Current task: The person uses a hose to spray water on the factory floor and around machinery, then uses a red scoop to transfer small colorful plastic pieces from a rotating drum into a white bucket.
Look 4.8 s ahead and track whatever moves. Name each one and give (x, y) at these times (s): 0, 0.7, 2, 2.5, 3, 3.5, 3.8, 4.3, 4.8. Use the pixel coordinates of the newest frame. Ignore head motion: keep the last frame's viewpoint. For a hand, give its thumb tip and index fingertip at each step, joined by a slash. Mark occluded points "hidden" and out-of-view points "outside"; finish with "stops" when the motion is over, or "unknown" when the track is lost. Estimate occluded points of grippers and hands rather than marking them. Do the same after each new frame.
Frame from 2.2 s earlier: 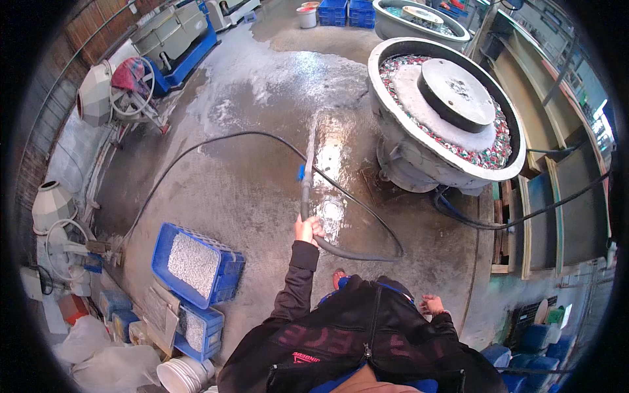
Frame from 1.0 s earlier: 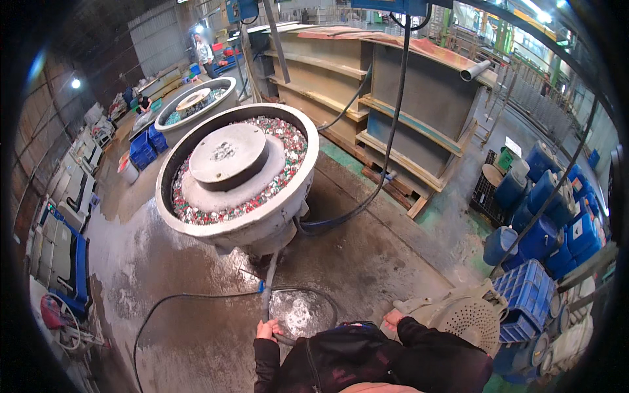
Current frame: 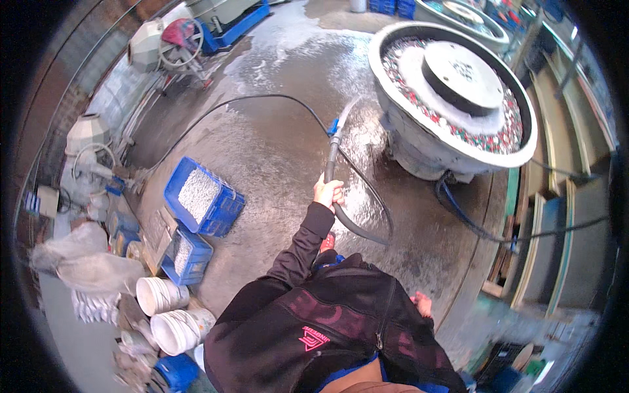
black water hose with blue valve: (330, 167) (298, 148) (363, 119) (383, 139) (380, 134) (382, 159) (381, 152) (386, 162) (393, 171)
left hand: (341, 183)/(333, 177) (308, 159)/(303, 159) (378, 154)/(362, 125) (388, 177)/(379, 148) (384, 167)/(380, 146) (383, 195)/(381, 169) (382, 186)/(379, 159) (392, 193)/(380, 166) (395, 208)/(393, 189)
right hand: (418, 296)/(417, 292) (405, 296)/(403, 293) (405, 291)/(405, 292) (403, 299)/(401, 296) (398, 314)/(397, 316) (403, 290)/(401, 287) (399, 290)/(398, 284) (393, 313)/(392, 311) (405, 297)/(402, 294)

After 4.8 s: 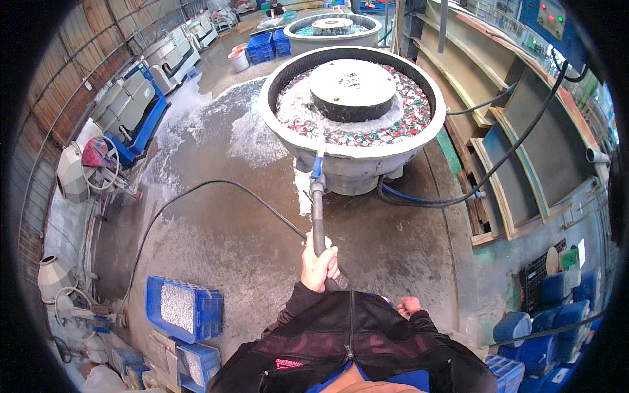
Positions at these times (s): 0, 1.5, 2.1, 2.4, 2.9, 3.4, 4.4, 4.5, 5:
black water hose with blue valve: (317, 218) (319, 213) (371, 187) (417, 165) (454, 126) (482, 128) (488, 142) (489, 140) (481, 146)
left hand: (335, 248)/(326, 233) (337, 235)/(319, 215) (395, 211)/(377, 196) (436, 182)/(418, 166) (472, 137)/(456, 128) (501, 144)/(485, 135) (505, 159)/(491, 149) (505, 156)/(491, 146) (497, 157)/(482, 149)
right hand: (404, 301)/(400, 299) (409, 301)/(405, 298) (431, 328)/(427, 330) (460, 294)/(456, 291) (474, 258)/(472, 257) (504, 229)/(500, 228) (497, 206)/(493, 208) (495, 208)/(491, 209) (496, 238)/(496, 237)

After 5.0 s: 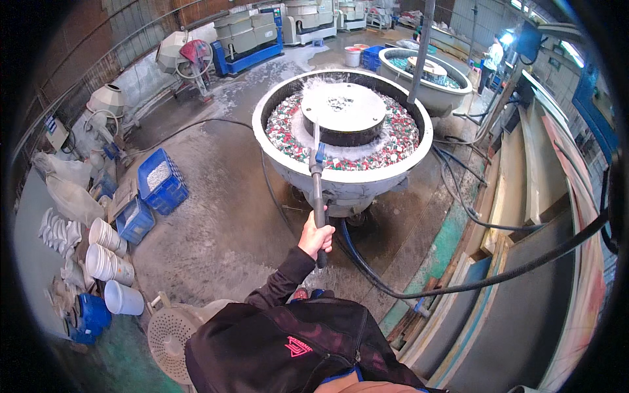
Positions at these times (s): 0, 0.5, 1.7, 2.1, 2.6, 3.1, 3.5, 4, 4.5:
black water hose with blue valve: (318, 200) (342, 232) (248, 205) (246, 212) (274, 216) (287, 209) (263, 202) (267, 204) (264, 192)
left hand: (333, 231)/(327, 210) (346, 269)/(345, 245) (254, 233)/(257, 214) (245, 241)/(253, 223) (266, 248)/(277, 231) (286, 237)/(292, 223) (267, 227)/(269, 213) (271, 229)/(273, 215) (272, 218)/(272, 203)
right hand: (375, 354)/(378, 354) (382, 336)/(379, 334) (350, 314)/(349, 310) (328, 331)/(327, 331) (341, 305)/(340, 301) (359, 334)/(357, 335) (358, 313)/(356, 310) (361, 321)/(358, 320) (360, 323)/(358, 320)

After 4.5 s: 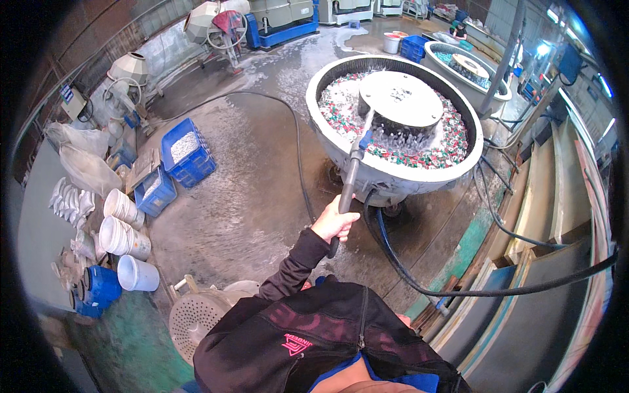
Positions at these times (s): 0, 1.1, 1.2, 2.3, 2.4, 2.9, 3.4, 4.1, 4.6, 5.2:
black water hose with blue valve: (349, 187) (265, 164) (259, 162) (249, 138) (249, 133) (258, 115) (258, 102) (276, 86) (270, 73) (247, 63)
left hand: (359, 217)/(355, 198) (273, 191)/(277, 174) (263, 188)/(267, 172) (242, 133)/(243, 133) (242, 129)/(245, 129) (248, 113)/(255, 113) (245, 98)/(254, 100) (266, 81)/(271, 82) (268, 73)/(264, 72) (248, 66)/(245, 68)
right hand: (395, 317)/(392, 314) (367, 295)/(368, 295) (360, 292)/(364, 292) (278, 174)/(281, 187) (277, 167)/(280, 180) (266, 143)/(265, 157) (258, 128)/(254, 138) (274, 110)/(275, 116) (280, 85)/(277, 92) (274, 55)/(274, 59)

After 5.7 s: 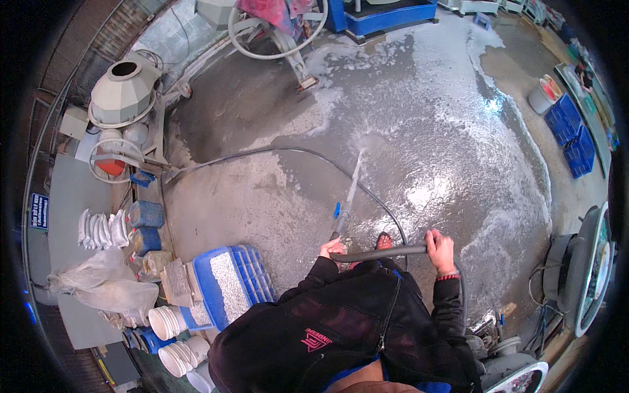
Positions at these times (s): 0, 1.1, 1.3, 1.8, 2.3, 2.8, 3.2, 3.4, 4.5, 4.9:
black water hose with blue valve: (336, 234) (339, 156) (321, 147) (307, 157) (345, 100) (364, 59) (360, 59) (345, 61) (321, 91) (339, 82)
left hand: (336, 237)/(332, 243) (340, 168)/(338, 176) (327, 153)/(324, 162) (316, 159)/(312, 166) (351, 105)/(347, 111) (370, 62)/(366, 66) (366, 59)/(362, 63) (353, 58)/(350, 62) (332, 91)/(331, 96) (341, 91)/(337, 93)
right hand: (428, 232)/(430, 238) (420, 117)/(426, 123) (408, 115)/(411, 121) (377, 109)/(380, 117) (413, 78)/(415, 86) (430, 58)/(430, 66) (429, 69)/(429, 76) (419, 71)/(419, 75) (394, 73)/(399, 79) (405, 72)/(410, 80)

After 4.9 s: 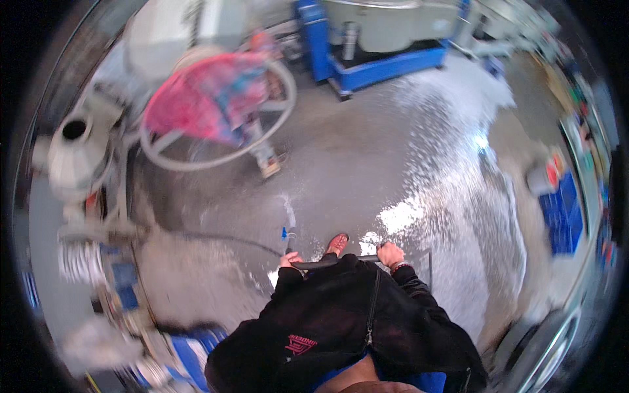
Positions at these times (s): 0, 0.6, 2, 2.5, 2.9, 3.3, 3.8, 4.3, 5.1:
black water hose with blue valve: (291, 249) (375, 240) (444, 204) (483, 317) (453, 161) (480, 162) (502, 158) (500, 134) (502, 88)
left hand: (293, 252)/(289, 257) (365, 240)/(359, 240) (426, 202)/(422, 202) (429, 173)/(421, 170) (443, 168)/(438, 165) (479, 172)/(471, 166) (503, 168)/(496, 160) (509, 144)/(504, 139) (513, 96)/(509, 93)
right hand: (380, 245)/(384, 251) (383, 313)/(378, 320) (464, 280)/(459, 286) (479, 230)/(471, 245) (489, 241)/(488, 233) (516, 235)/(508, 246) (522, 232)/(517, 242) (515, 208)/(510, 218) (525, 156)/(522, 157)

